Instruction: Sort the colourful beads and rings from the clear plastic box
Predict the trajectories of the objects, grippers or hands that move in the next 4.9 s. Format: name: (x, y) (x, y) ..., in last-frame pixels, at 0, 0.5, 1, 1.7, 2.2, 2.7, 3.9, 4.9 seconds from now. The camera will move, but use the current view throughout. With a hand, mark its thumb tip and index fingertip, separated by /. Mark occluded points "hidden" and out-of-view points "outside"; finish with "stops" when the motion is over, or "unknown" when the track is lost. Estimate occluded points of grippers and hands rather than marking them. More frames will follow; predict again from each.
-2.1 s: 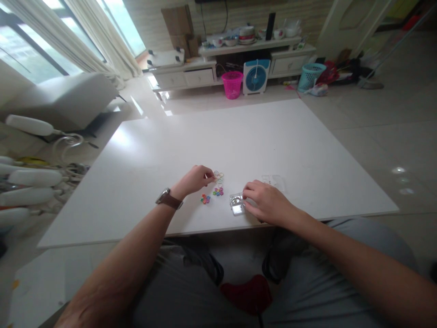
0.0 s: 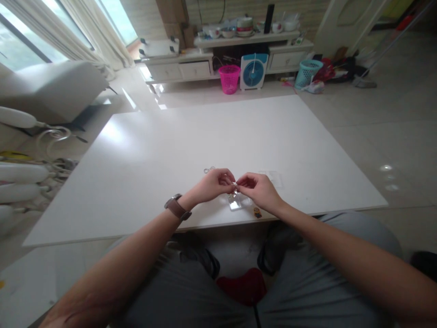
left hand: (238, 189)/(235, 185) (228, 189)/(230, 183) (224, 186)/(227, 185) (210, 176)/(211, 176) (210, 176)/(210, 177) (215, 174)/(214, 175) (226, 181)/(225, 182) (210, 174)/(211, 174)
right hand: (234, 187)/(236, 187) (235, 191)/(236, 193) (236, 194)/(237, 197) (244, 187)/(243, 189) (242, 190)/(243, 191) (243, 190)/(241, 190) (232, 193)/(232, 193) (246, 204)/(234, 188)

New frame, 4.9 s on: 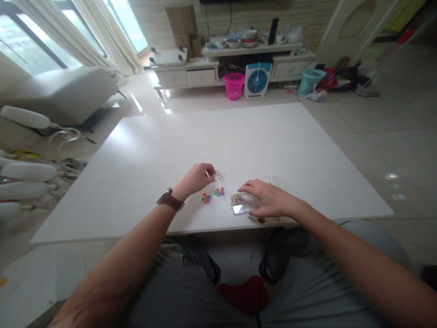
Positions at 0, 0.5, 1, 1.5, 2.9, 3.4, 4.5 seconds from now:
small metal ring: hidden (212, 175) (211, 176) (212, 178) hidden (239, 207) hidden
left hand: (214, 178)/(215, 178) (208, 177)/(210, 172) (208, 177)/(209, 178) (211, 178)/(209, 181) (235, 207)/(238, 210) (232, 202)/(235, 206) (222, 187)/(225, 189)
right hand: (250, 209)/(237, 193) (248, 209)/(237, 195) (241, 213)/(232, 199) (238, 202)/(235, 195) (246, 191)/(242, 190) (245, 196)/(243, 198) (238, 204)/(240, 208)

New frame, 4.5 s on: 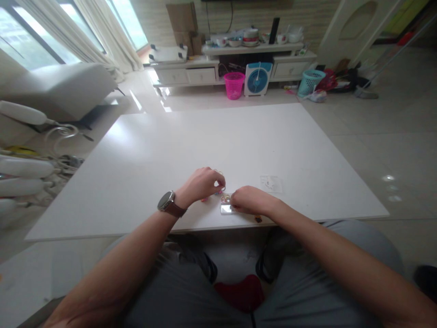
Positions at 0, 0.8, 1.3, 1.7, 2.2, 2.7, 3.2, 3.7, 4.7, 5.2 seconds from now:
clear plastic compartment box: (229, 205) (229, 206) (230, 206) (229, 206) (230, 205) (229, 205) (230, 205) (230, 204) (236, 199) (237, 199)
left hand: (220, 186)/(223, 188) (217, 211)/(224, 213) (219, 209)/(222, 213) (220, 210)/(222, 213) (220, 210)/(222, 213) (220, 210)/(223, 213) (220, 211)/(222, 214) (221, 211)/(223, 213) (219, 209)/(227, 204) (221, 198)/(223, 202)
right hand: (236, 204)/(238, 207) (236, 204)/(232, 209) (241, 215)/(242, 214) (244, 212)/(244, 214) (243, 212)/(243, 214) (243, 212)/(241, 213) (244, 212)/(243, 214) (242, 211)/(241, 211) (242, 194)/(243, 195) (246, 189)/(242, 189)

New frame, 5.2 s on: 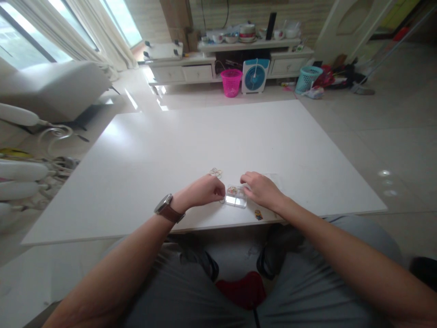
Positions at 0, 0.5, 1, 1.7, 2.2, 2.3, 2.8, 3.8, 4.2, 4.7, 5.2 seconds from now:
left hand: (220, 197)/(223, 200) (233, 191)/(236, 193) (237, 192)/(236, 194) (217, 175)/(219, 176) (214, 170)/(214, 169) (216, 170)/(215, 170) (217, 173)/(218, 175) (216, 173)/(214, 176) (220, 174)/(216, 176) (220, 177)/(218, 179) (222, 180)/(223, 181)
right hand: (246, 187)/(242, 187) (243, 188)/(239, 185) (244, 188)/(242, 187) (244, 195)/(244, 196) (243, 198)/(243, 195) stops

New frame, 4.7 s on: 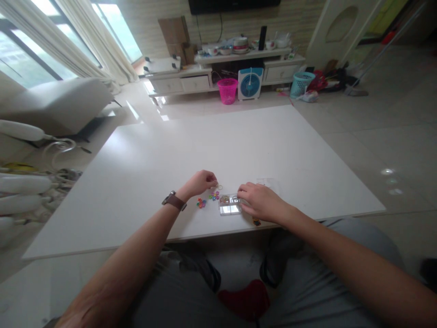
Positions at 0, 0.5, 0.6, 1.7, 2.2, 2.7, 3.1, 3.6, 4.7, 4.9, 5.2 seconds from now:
small metal ring: (221, 187) hidden hidden hidden hidden (218, 184) (229, 190) (230, 192) hidden hidden hidden
left hand: (217, 184)/(216, 186) (219, 186)/(221, 187) (219, 186)/(220, 187) (217, 182)/(218, 183) (216, 183)/(214, 184) (217, 181)/(216, 183) (228, 189)/(227, 190) (233, 193)/(230, 193) (223, 188)/(225, 190) (218, 186)/(220, 188) (205, 179)/(205, 180)
right hand: (241, 205)/(242, 202) (240, 205)/(241, 203) (240, 205)/(241, 203) (240, 206)/(241, 204) (240, 206)/(241, 204) (240, 207)/(240, 204) (235, 194)/(234, 189) (231, 193)/(232, 194) (237, 198)/(236, 199) (236, 199)/(236, 199) (233, 217)/(231, 199)

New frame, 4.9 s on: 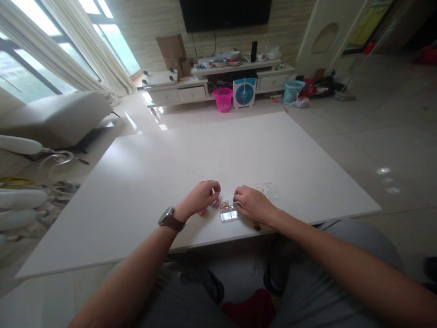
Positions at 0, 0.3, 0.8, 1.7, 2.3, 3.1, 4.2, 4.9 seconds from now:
small metal ring: (210, 184) (210, 184) (209, 184) (219, 193) (228, 202) hidden hidden hidden
left hand: (217, 193)/(219, 195) (204, 187)/(205, 187) (207, 186)/(210, 187) (202, 190)/(202, 194) (228, 200)/(226, 204) (223, 196)/(226, 195) (209, 205)/(214, 200) (215, 203)/(218, 203)
right hand: (236, 205)/(236, 205) (233, 223)/(231, 205) (236, 219)/(232, 205) (236, 219)/(232, 206) (230, 203)/(230, 202) (235, 202)/(234, 202) (237, 213)/(231, 201) (237, 213)/(233, 203)

